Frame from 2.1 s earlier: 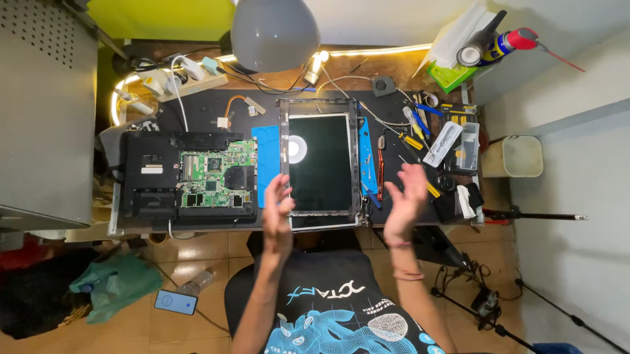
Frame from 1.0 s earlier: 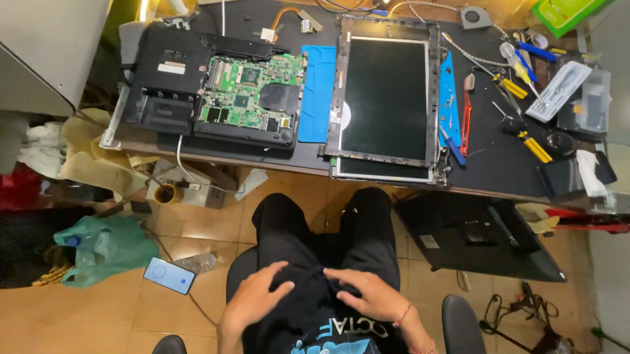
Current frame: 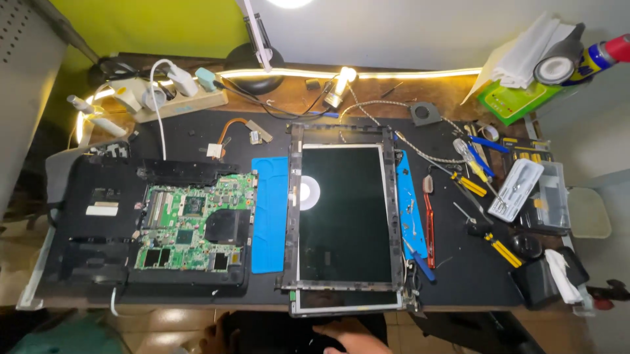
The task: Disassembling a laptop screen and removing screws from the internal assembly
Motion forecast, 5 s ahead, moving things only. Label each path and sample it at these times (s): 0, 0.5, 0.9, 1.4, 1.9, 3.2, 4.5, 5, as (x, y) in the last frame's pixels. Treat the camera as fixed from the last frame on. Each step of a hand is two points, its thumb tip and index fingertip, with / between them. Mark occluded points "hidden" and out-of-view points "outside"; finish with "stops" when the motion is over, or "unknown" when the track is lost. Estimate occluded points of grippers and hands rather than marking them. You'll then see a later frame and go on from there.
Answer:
black laptop screen bezel: (342, 205) (342, 205) (342, 205) (342, 205) (342, 205) (344, 203) (217, 224) (217, 224)
left hand: (237, 326)/(222, 311) (216, 346)/(190, 347) outside outside (231, 348)/(236, 345) (294, 259)/(291, 243) (212, 294)/(204, 280) (323, 255)/(284, 227)
right hand: (325, 343)/(312, 322) outside outside outside outside (390, 252)/(401, 226) (373, 248)/(386, 212) (387, 241)/(407, 213)

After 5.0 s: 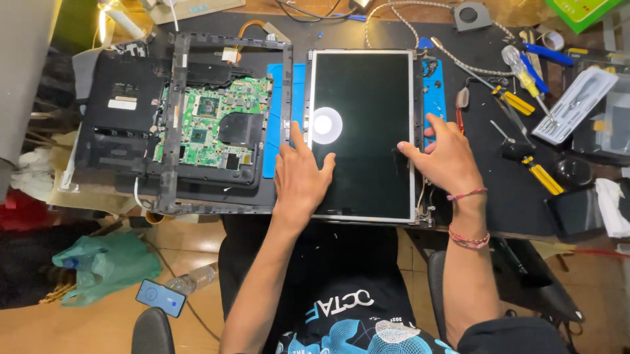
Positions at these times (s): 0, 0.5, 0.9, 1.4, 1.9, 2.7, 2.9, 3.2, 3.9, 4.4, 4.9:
laptop LCD panel with lid and hinges: (362, 135) (367, 134) (365, 132) (353, 131) (384, 104) (334, 106) (317, 102) (319, 110) (309, 127) (316, 139) (328, 146)
blue-handled screwdriver: (442, 182) (442, 182) (442, 182) (442, 182) (446, 185) (454, 190) (464, 188) (479, 184) (511, 177) stops
left hand: (331, 157)/(291, 125) (339, 144)/(304, 135) (338, 139)/(304, 139) (303, 119)/(292, 126) (279, 62)/(303, 56) (231, 137)/(256, 131) (211, 132)/(238, 126) (206, 128)/(235, 126) (204, 126)/(232, 128) (211, 130)/(238, 136) (227, 130)/(254, 139)
right hand: (402, 148)/(429, 122) (415, 135)/(435, 113) (422, 131)/(434, 115) (433, 121)/(429, 107) (445, 113)/(448, 116) (436, 173)/(438, 155) (455, 167)/(464, 151) (469, 140)/(468, 127) (451, 138)/(453, 128) (455, 134)/(454, 120) (477, 126)/(476, 119)

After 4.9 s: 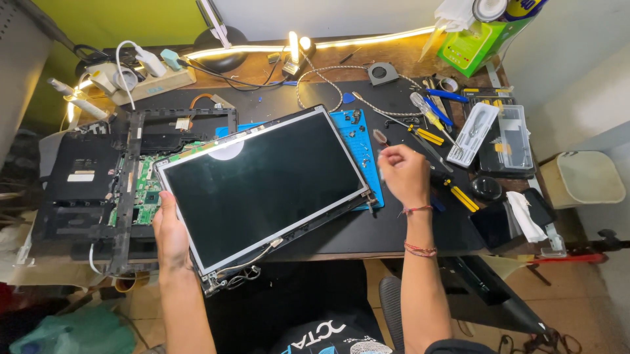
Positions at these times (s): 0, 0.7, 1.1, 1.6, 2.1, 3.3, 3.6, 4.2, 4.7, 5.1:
black laptop screen bezel: (175, 187) (175, 187) (175, 187) (166, 185) (115, 169) (195, 140) (197, 142) (253, 142) (270, 128) (277, 146)
laptop LCD panel with lid and hinges: (264, 191) (304, 177) (335, 158) (342, 157) (325, 162) (299, 165) stops
left hand: (159, 188)/(188, 193) (196, 171)/(218, 173) (211, 190)/(216, 182) (230, 208)/(213, 185) (200, 206)/(190, 182) (251, 221)/(254, 191) (254, 218)/(257, 187) (272, 228)/(284, 201) (261, 220)/(264, 199) (248, 216)/(250, 203)
right hand: (386, 158)/(385, 153) (375, 158)/(365, 148) (404, 150)/(396, 147) (410, 156)/(404, 152) (391, 155)/(384, 148) (367, 157)/(385, 147) (361, 161)/(381, 148) (365, 151)/(353, 143) (371, 143)/(359, 144) (382, 144)/(362, 141)

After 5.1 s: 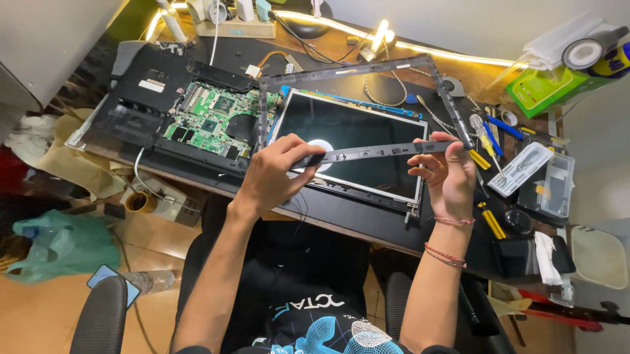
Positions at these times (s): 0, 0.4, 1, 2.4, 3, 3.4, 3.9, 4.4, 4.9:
black laptop screen bezel: (359, 113) (381, 92) (281, 82) (349, 85) (291, 78) (294, 86) (295, 94) stops
left hand: (315, 165)/(325, 153) (300, 161)/(304, 150) (257, 171)/(262, 161) (282, 142)/(286, 130) (199, 143)/(202, 128) (203, 152)/(206, 137) (202, 155)/(206, 140) stops
right hand: (458, 142)/(435, 136) (426, 145)/(413, 136) (385, 162)/(379, 148) (418, 138)/(402, 126) (296, 186)/(296, 162) (270, 194)/(272, 188) (278, 180)/(275, 179) (267, 196)/(267, 192) (261, 193)/(259, 194)

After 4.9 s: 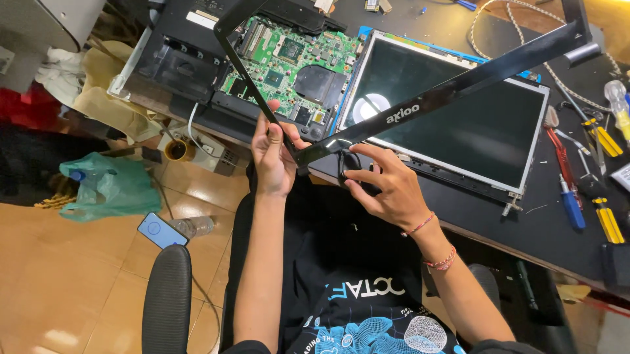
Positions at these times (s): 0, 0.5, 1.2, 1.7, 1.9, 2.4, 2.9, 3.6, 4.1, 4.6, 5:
black laptop screen bezel: (404, 47) (399, 47) (398, 51) (398, 49) (397, 48) (395, 54) (393, 54) (389, 50) (387, 50) (491, 46) (503, 76)
left hand: (273, 125)/(274, 104) (273, 126)/(275, 105) (274, 126)/(276, 106) (274, 128)/(276, 107) (273, 128)/(275, 107) (272, 126)/(274, 105) (272, 127)/(275, 106) (272, 126)/(273, 106) (273, 125)/(275, 105) (350, 75)/(354, 59) (391, 65)/(396, 55)
right hand: (349, 178)/(346, 177) (347, 183)/(355, 184) (347, 184)/(361, 186) (346, 183)/(363, 187) (346, 182)/(353, 175) (370, 164)/(361, 164) (370, 187)/(360, 174) (364, 183)/(362, 155) (372, 196)/(362, 179) (629, 141)/outside (582, 147)/(591, 138)

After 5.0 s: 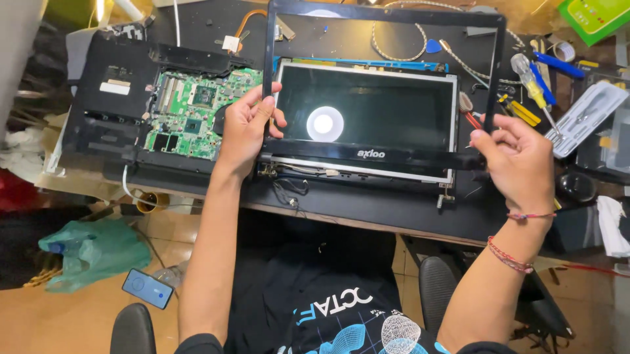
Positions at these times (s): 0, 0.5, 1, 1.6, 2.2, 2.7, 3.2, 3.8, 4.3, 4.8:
black laptop screen bezel: (382, 84) (374, 102) (366, 117) (365, 121) stops
left hand: (274, 98)/(282, 85) (279, 111)/(263, 125) (279, 127)/(268, 115) (280, 129)/(266, 118) (278, 129)/(268, 110) (273, 128)/(271, 120) (374, 113)/(386, 97) (459, 78)/(446, 73) (465, 74)/(451, 76) (466, 76)/(458, 73)
right hand: (477, 132)/(486, 120) (456, 155)/(472, 131) (445, 165)/(463, 136) (443, 170)/(458, 142) (446, 166)/(457, 140) (449, 165)/(460, 136) (455, 159)/(461, 128) (465, 135)/(472, 116) (463, 126)/(474, 109) (456, 131)/(466, 111)

